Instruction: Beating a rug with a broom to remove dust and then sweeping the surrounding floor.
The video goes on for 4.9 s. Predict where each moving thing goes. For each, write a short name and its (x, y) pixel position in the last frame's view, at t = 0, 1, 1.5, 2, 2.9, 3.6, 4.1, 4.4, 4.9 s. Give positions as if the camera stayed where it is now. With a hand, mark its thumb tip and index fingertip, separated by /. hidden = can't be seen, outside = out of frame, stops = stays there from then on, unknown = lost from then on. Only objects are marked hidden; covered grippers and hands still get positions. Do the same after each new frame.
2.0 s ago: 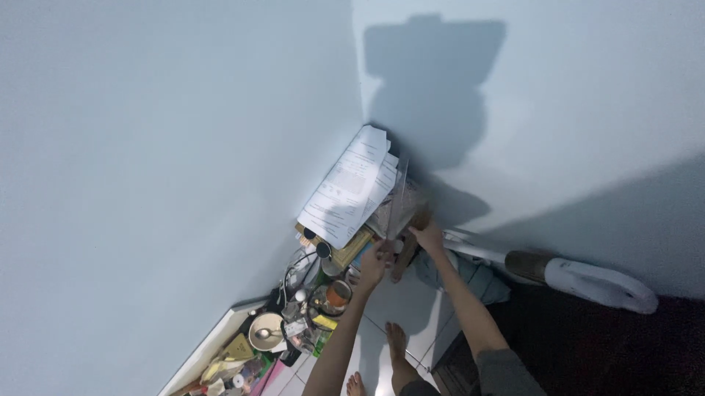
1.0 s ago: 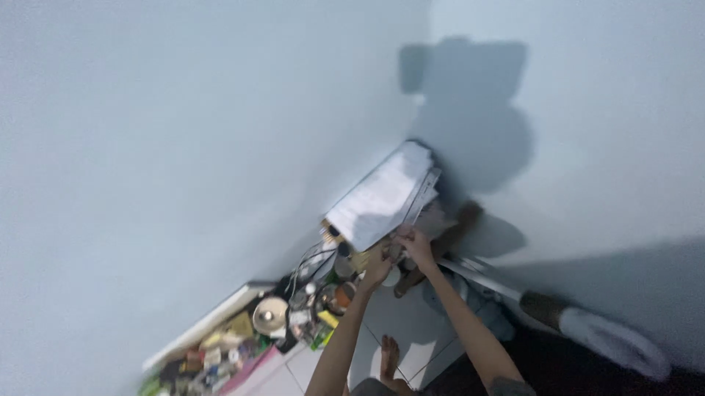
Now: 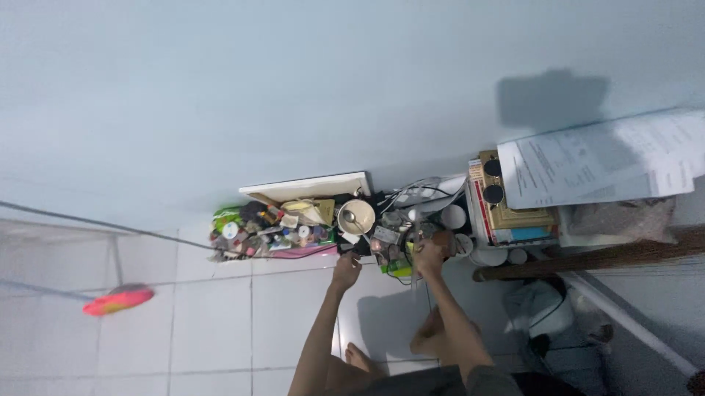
broom with pink head and light blue handle: (50, 291) (50, 291) (50, 291) (50, 291) (50, 291) (50, 291) outside outside outside
clear plastic ruler: (415, 255) (359, 237) hidden hidden hidden hidden hidden hidden hidden
left hand: (361, 262)/(358, 256) (354, 265)/(344, 255) (302, 286)/(287, 276) (311, 283)/(294, 272) outside (24, 313)/outside outside outside (7, 274)/(6, 281)
right hand: (416, 248)/(418, 249) (359, 241)/(361, 236) (316, 233)/(317, 228) (344, 273)/(338, 269) (150, 350)/(132, 345) (2, 289)/(1, 267) outside outside outside

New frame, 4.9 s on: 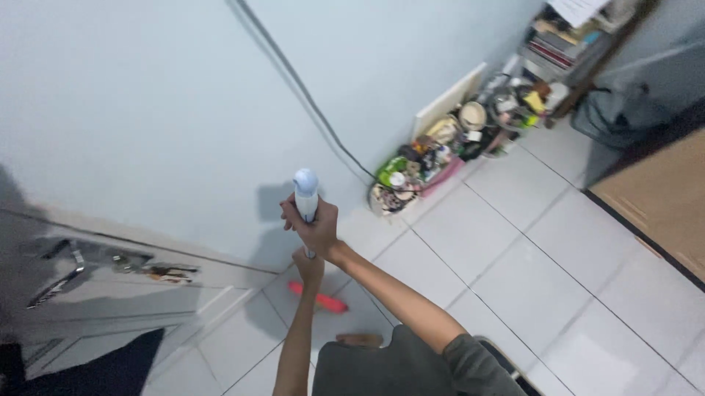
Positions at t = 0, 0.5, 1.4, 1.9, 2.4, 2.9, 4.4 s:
broom with pink head and light blue handle: (310, 249) (398, 240) (579, 210) (685, 204) outside outside outside
left hand: (318, 241)/(314, 255) (403, 232)/(392, 242) (563, 227)/(552, 230) (654, 226)/(645, 228) outside outside outside
right hand: (284, 205)/(287, 204) (378, 186)/(385, 180) (655, 173)/(654, 176) outside outside outside unknown

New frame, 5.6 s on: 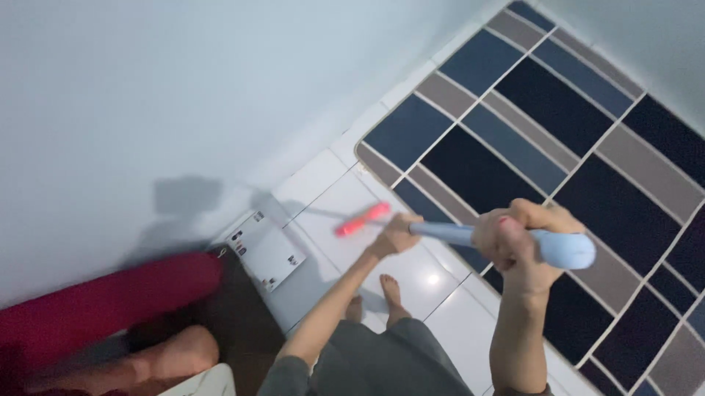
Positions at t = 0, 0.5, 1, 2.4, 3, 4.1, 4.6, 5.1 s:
broom with pink head and light blue handle: (424, 229) (412, 257) (375, 248) outside outside outside outside outside
left hand: (421, 234)/(417, 233) (405, 260)/(407, 257) (384, 245)/(389, 243) (345, 362)/(346, 350) outside outside (450, 379)/(472, 391) outside
right hand: (497, 221)/(501, 254) (445, 270)/(448, 293) (431, 272)/(434, 300) outside outside outside outside outside

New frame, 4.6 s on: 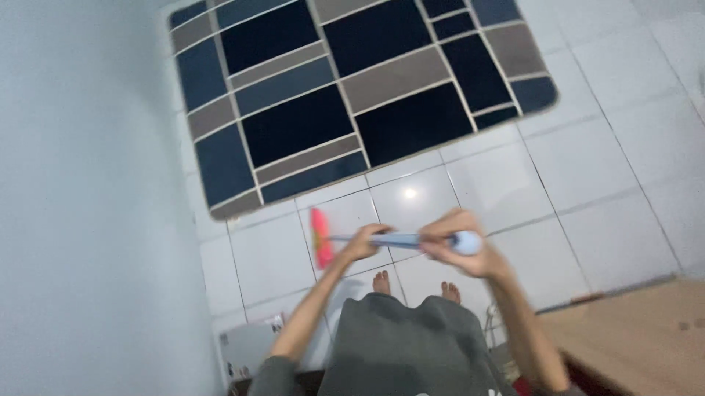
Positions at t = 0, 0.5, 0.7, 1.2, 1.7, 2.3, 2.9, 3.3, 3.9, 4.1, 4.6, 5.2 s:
broom with pink head and light blue handle: (386, 239) (453, 191) (394, 174) (499, 149) (553, 136) (614, 93) (500, 181) (527, 207) (440, 326) (479, 311) (519, 332) (651, 249)
left hand: (382, 242)/(396, 229) (446, 207)/(468, 198) (389, 194)/(398, 191) (491, 174)/(509, 170) (533, 161)/(549, 148) (559, 157)/(571, 163) (458, 212)/(458, 231) (491, 219)/(494, 229) (416, 327)/(409, 338) (451, 302)/(453, 314) (463, 315)/(469, 342) (573, 251)/(581, 267)
right hand: (427, 252)/(435, 261) (556, 193)/(580, 221) (474, 129)/(488, 149) (516, 126)/(544, 145) (668, 70)/(659, 80) outside (569, 125)/(554, 127) (548, 224)/(532, 211) (490, 321)/(489, 320) (516, 344)/(487, 330) outside/(647, 393) outside

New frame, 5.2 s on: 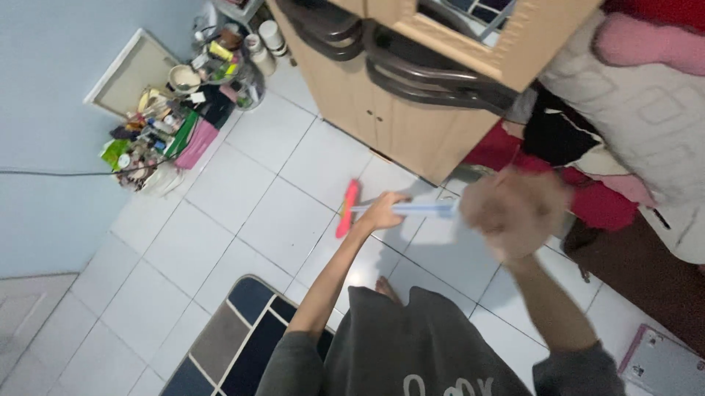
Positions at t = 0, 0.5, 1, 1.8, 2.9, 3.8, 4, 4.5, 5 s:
broom with pink head and light blue handle: (405, 208) (356, 191) (324, 96) (262, 41) (180, 125) (206, 194) (151, 160) (161, 157) (89, 153)
left hand: (402, 216)/(408, 202) (379, 200)/(383, 177) (348, 120)/(342, 105) (295, 78)/(291, 67) (230, 139)/(222, 135) (254, 213)/(242, 214) (203, 184)/(184, 181) (216, 174)/(205, 170) (152, 173)/(136, 169)
right hand: (500, 192)/(497, 222) (356, 177)/(359, 181) outside outside (66, 45)/(92, 61) (66, 140)/(105, 133) outside/(52, 88) outside/(9, 103) outside

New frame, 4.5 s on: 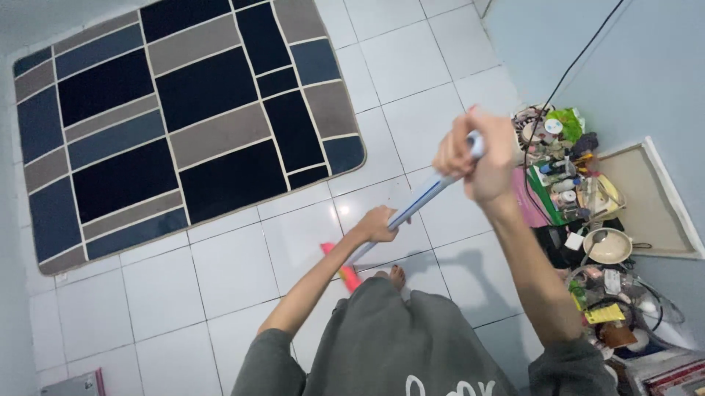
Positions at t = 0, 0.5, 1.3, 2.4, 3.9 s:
broom with pink head and light blue handle: (401, 217) (440, 161) (431, 253) outside (538, 186)
left hand: (397, 228)/(411, 220) (437, 175)/(451, 163) (404, 266)/(424, 279) (527, 395)/(539, 392) (500, 197)/(500, 190)
right hand: (488, 104)/(481, 155) (495, 151)/(496, 192) (475, 242)/(460, 237) (662, 390)/(621, 393) outside/(636, 228)

